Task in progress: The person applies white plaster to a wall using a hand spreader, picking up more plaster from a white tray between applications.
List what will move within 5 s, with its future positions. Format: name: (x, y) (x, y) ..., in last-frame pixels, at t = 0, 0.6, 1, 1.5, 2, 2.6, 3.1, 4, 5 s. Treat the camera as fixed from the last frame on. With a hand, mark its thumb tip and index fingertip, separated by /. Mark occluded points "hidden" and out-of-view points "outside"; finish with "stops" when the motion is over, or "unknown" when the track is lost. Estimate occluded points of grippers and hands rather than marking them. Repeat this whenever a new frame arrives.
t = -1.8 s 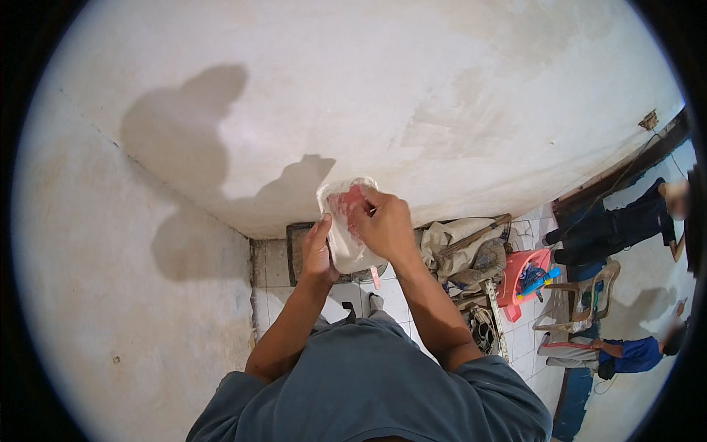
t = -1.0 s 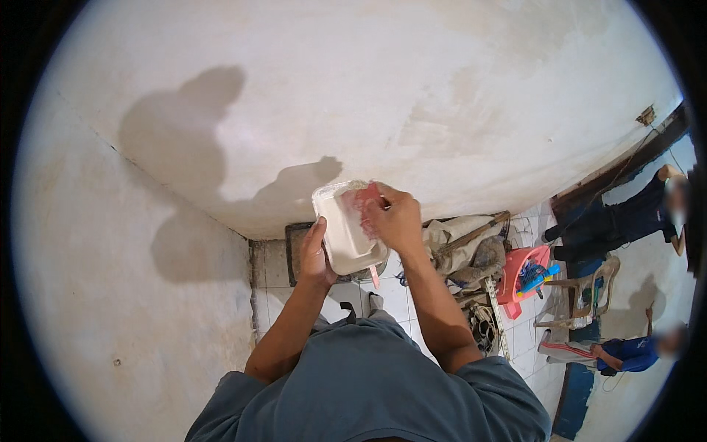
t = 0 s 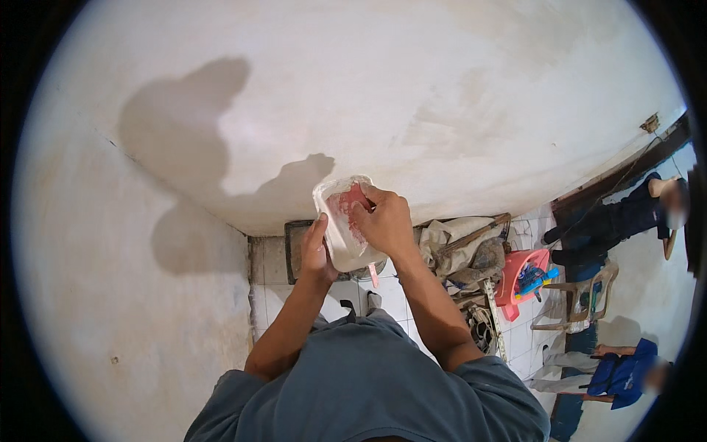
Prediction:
red plastic hand spreader: (348, 209) (351, 209) (352, 209) (353, 208) (354, 208) (370, 205) (360, 200) (418, 169) (440, 98)
left hand: (323, 215)/(340, 209) (330, 214)/(346, 208) (330, 214)/(345, 206) (332, 213)/(347, 207) (330, 212)/(345, 206) (328, 210)/(344, 206) (332, 211)/(347, 206) (326, 208)/(342, 203) (309, 224)/(327, 217)
right hand: (361, 203)/(363, 189) (361, 202)/(366, 192) (362, 202)/(367, 194) (363, 203)/(368, 192) (373, 201)/(373, 190) (388, 197)/(386, 185) (372, 197)/(377, 185) (431, 175)/(430, 171) (455, 98)/(450, 96)

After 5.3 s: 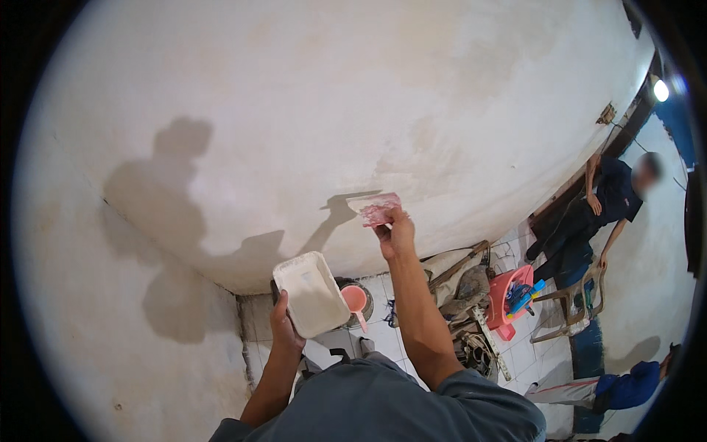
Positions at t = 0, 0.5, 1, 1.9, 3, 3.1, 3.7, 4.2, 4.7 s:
white rectangular plaster tray: (312, 295) (309, 299) (303, 297) (310, 298) (325, 295) (327, 295) (343, 288) (339, 297) (321, 303)
red plastic hand spreader: (376, 209) (411, 134) (380, 153) (392, 172) (452, 2) (416, 93) (469, 139) (454, 202) (372, 228)
left hand: (282, 292)/(298, 283) (280, 297)/(297, 287) (276, 296)/(291, 286) (281, 297)/(295, 285) (300, 298)/(310, 284) (302, 299)/(311, 286) (319, 290)/(324, 278) (317, 299)/(322, 289) (299, 306)/(304, 295)
right hand: (392, 206)/(385, 201) (428, 139)/(424, 131) (376, 178)/(377, 169) (389, 191)/(385, 187) (461, 18)/(461, 11) (402, 121)/(395, 105) (460, 148)/(463, 150) (447, 210)/(448, 214) (367, 238)/(372, 234)

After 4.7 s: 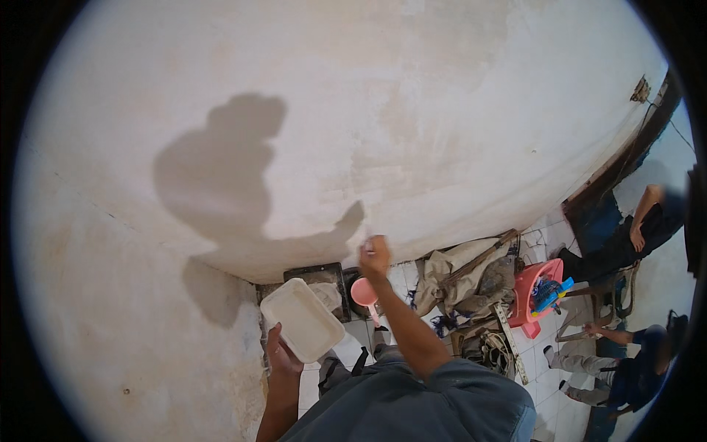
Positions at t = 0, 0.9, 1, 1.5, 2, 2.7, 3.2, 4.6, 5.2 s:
white rectangular plaster tray: (303, 320) (310, 322) (309, 322) (297, 327) (307, 315) (367, 290) (392, 276) (380, 273) (375, 281)
red plastic hand spreader: (368, 234) (434, 218) (421, 204) (435, 206) (357, 249) (376, 283) (412, 249) (534, 100) (490, 162)
left hand: (277, 325)/(288, 310) (284, 325)/(296, 311) (284, 326)/(296, 311) (271, 332)/(283, 319) (282, 319)/(296, 303) (346, 287)/(362, 275) (365, 272)/(381, 260) (349, 272)/(367, 258) unknown
right hand: (362, 245)/(367, 241) (419, 227)/(421, 234) (412, 212)/(415, 213) (429, 200)/(433, 209) (361, 263)/(358, 256) (386, 273)/(395, 260) (429, 242)/(431, 234) (543, 86)/(539, 88) (504, 167)/(503, 161)

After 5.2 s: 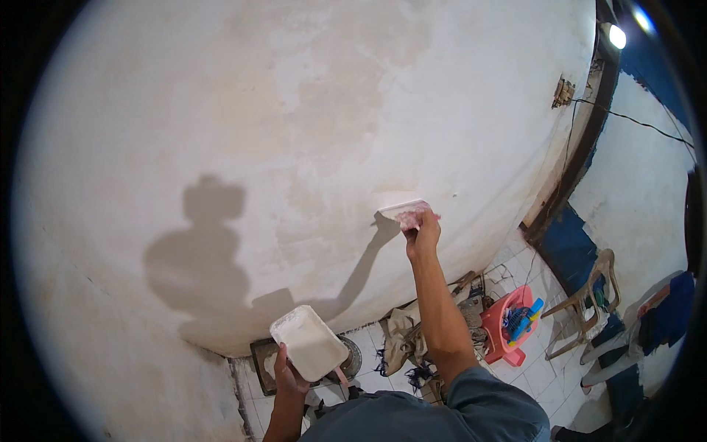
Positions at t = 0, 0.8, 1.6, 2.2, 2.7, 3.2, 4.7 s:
white rectangular plaster tray: (317, 334) (313, 344) stops
red plastic hand spreader: (407, 213) (398, 145) (325, 125) (387, 147) (395, 147) (403, 146) (434, 154)
right hand: (420, 214)/(418, 209) (383, 171)/(383, 156) (329, 139)/(336, 131) (386, 174)/(379, 163) outside (409, 164)/(397, 150) (431, 172)/(431, 157)

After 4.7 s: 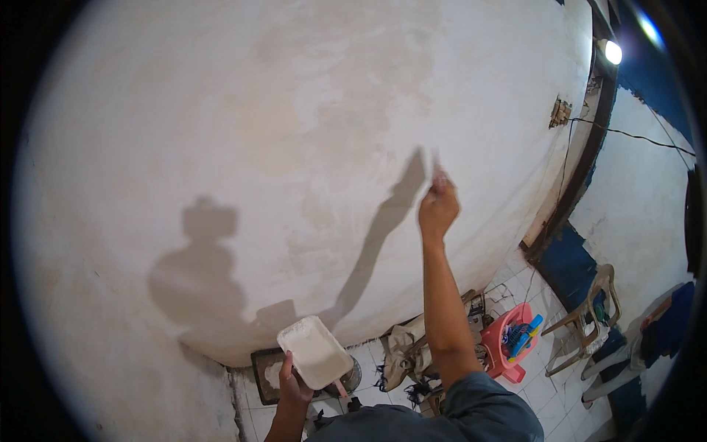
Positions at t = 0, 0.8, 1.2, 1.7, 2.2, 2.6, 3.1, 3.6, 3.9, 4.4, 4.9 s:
white rectangular plaster tray: (315, 352) (319, 353) (315, 351) (317, 351) (320, 348) (319, 345) (320, 350) (327, 350) (342, 332) (355, 319) (351, 323)
red plastic hand spreader: (437, 173) (394, 171) (387, 216) (379, 262) (322, 331) (322, 331) (349, 327) (364, 328) (405, 229) (438, 126) (464, 88)
left hand: (289, 353)/(303, 341) (292, 352)/(307, 342) (288, 353)/(303, 343) (291, 352)/(306, 341) (295, 348)/(313, 338) (293, 345)/(310, 335) (292, 348)/(310, 339) (298, 346)/(315, 338) (314, 328)/(331, 320) (329, 319)/(344, 308) (326, 326)/(339, 314)
right hand: (434, 190)/(434, 176) (395, 196)/(384, 183) (415, 14)/(426, 5) (386, 277)/(381, 265) (328, 331)/(333, 314) (326, 337)/(327, 322) (357, 336)/(361, 324) (375, 326)/(370, 320) (424, 230)/(413, 222) (464, 126)/(462, 117) (488, 62)/(488, 85)

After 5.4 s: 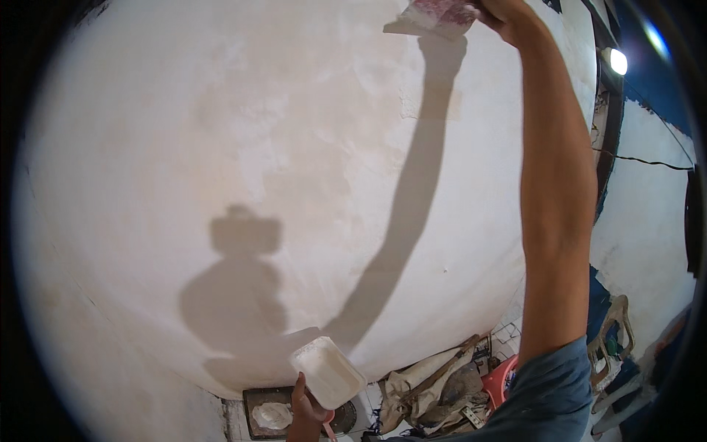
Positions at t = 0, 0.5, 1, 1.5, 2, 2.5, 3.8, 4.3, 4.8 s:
red plastic hand spreader: (439, 13) (454, 144) (463, 24) (445, 10) outside (470, 38) (400, 77) (490, 87) (390, 139)
right hand: outside (467, 138)/(478, 140) (485, 6)/(493, 24) outside/(475, 16) outside (486, 48)/(485, 38) (404, 101)/(393, 81) (498, 66)/(502, 65) (407, 149)/(388, 128)

